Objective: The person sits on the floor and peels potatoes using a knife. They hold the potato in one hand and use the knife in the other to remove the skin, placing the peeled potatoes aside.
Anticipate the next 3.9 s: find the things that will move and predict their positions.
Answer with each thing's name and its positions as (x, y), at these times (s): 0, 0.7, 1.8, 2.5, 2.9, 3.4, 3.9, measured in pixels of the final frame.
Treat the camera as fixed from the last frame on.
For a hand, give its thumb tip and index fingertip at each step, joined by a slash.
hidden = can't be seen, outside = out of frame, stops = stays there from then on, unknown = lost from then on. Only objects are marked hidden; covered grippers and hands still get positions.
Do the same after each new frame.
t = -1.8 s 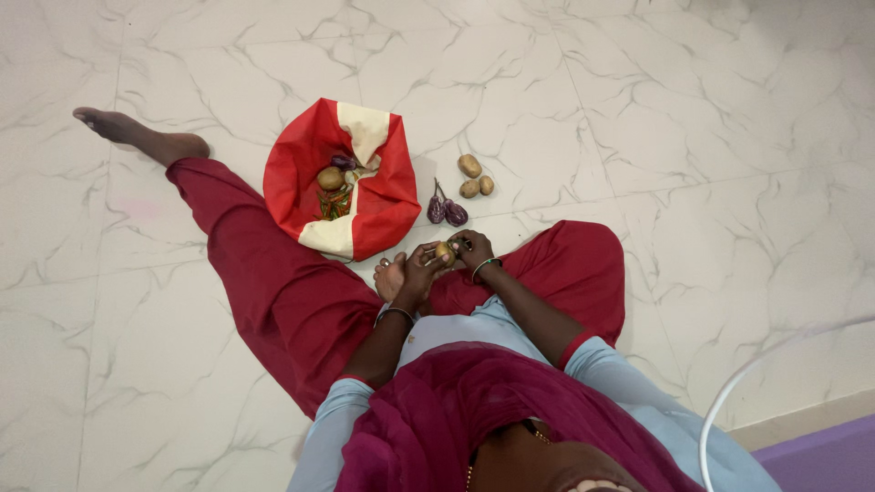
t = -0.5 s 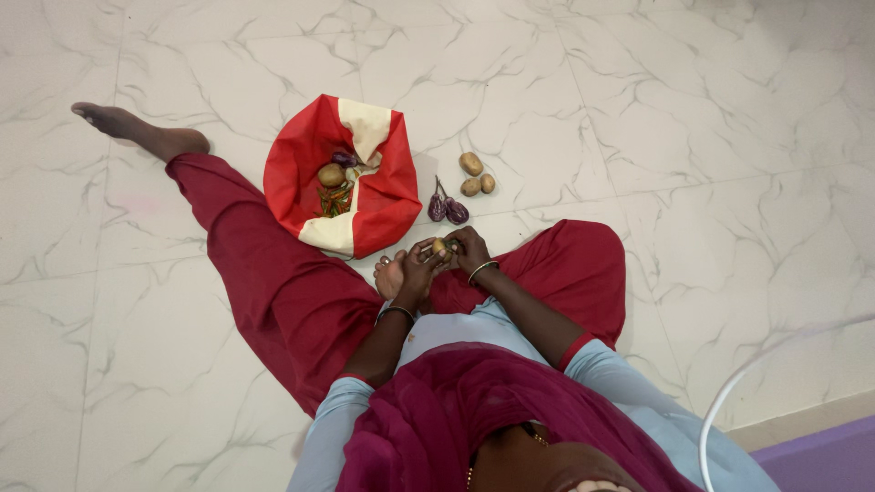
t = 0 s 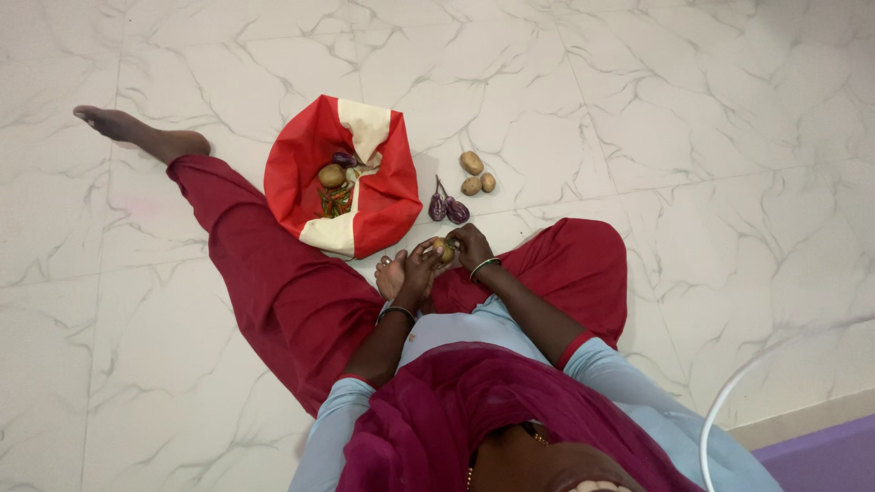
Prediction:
left hand: (442, 247)/(438, 237) (446, 251)/(443, 239) (441, 245)/(436, 235) (443, 248)/(436, 235) (442, 248)/(434, 235) (447, 253)/(439, 236) (455, 261)/(446, 242)
right hand: (462, 244)/(450, 238) (454, 242)/(445, 234) (454, 246)/(448, 237) (452, 241)/(447, 234) (454, 243)/(447, 234) (457, 244)/(449, 238) (448, 257)/(446, 247)

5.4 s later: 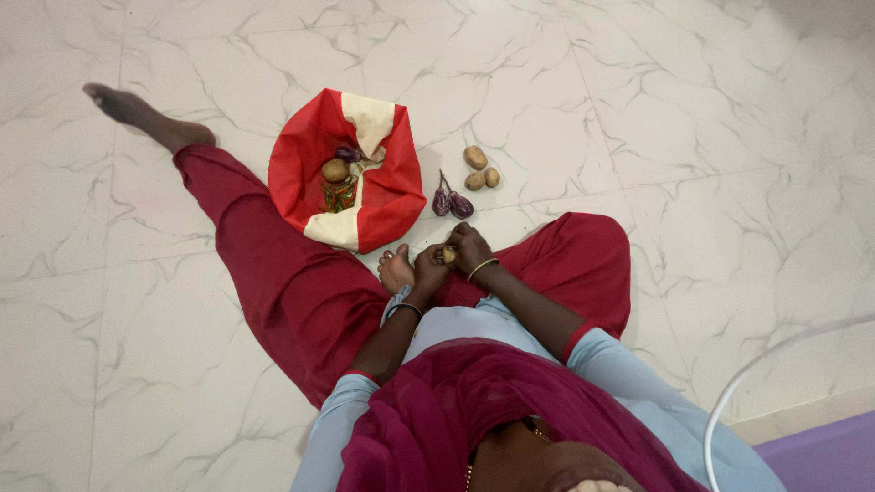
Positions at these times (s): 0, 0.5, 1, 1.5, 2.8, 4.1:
right hand: (450, 251)/(449, 243) (459, 241)/(457, 222) (455, 256)/(449, 240) (455, 251)/(453, 241) (453, 257)/(448, 249) (455, 260)/(451, 249)

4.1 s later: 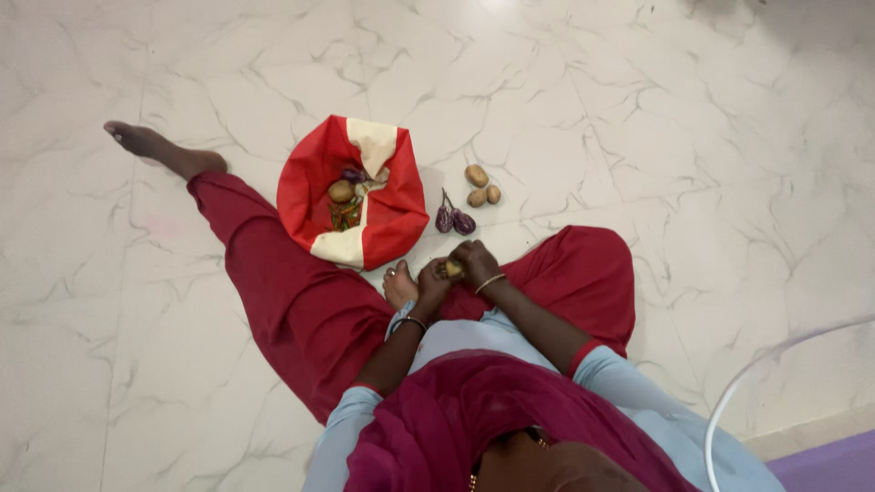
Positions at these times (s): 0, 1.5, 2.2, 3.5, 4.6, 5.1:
right hand: (458, 271)/(454, 260) (457, 271)/(449, 261) (457, 267)/(449, 256) (448, 269)/(441, 259) stops

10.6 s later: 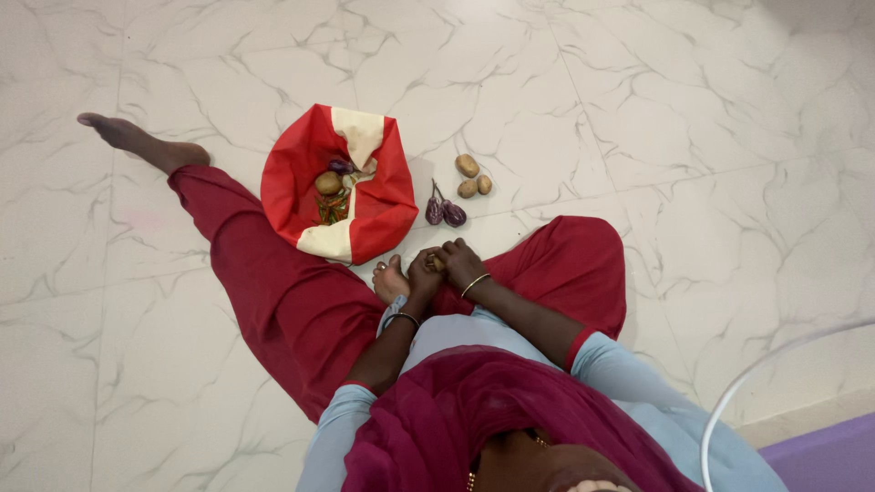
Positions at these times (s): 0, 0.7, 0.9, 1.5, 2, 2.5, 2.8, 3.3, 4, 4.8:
left hand: (449, 264)/(440, 246) (445, 256)/(441, 243) (453, 258)/(437, 241) (438, 249)/(432, 239) (449, 257)/(442, 242) (443, 253)/(437, 239) (437, 247)/(429, 239) (444, 251)/(431, 242) stops
right hand: (444, 266)/(436, 254) (438, 265)/(433, 259) (447, 263)/(442, 249) (453, 246)/(443, 237) (455, 250)/(443, 239) (446, 255)/(443, 244) (445, 258)/(439, 248) (444, 261)/(440, 249) (451, 249)/(445, 242) (450, 246)/(446, 239)

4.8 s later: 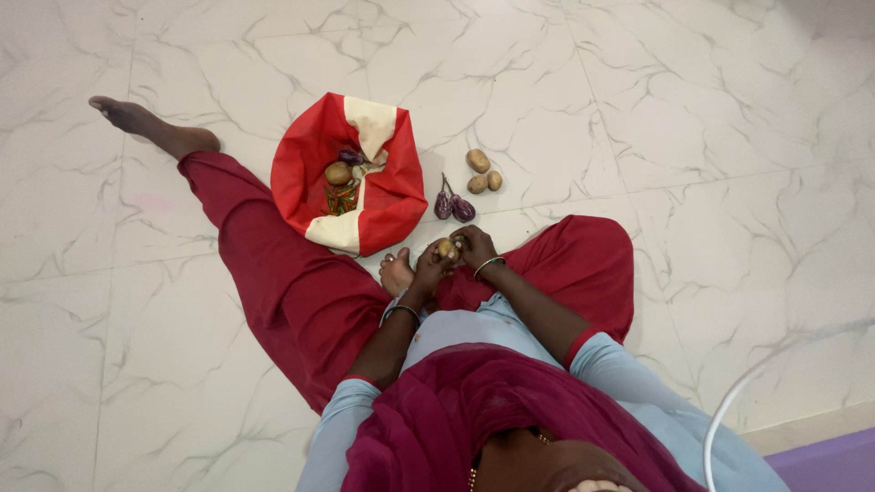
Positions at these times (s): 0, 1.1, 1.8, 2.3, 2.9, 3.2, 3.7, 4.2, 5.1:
left hand: (456, 250)/(450, 235) (443, 241)/(439, 236) (445, 242)/(443, 236) (441, 240)/(444, 235) (447, 243)/(450, 236) (445, 242)/(445, 239) (441, 240)/(441, 238) (452, 247)/(446, 233) (451, 246)/(441, 239)

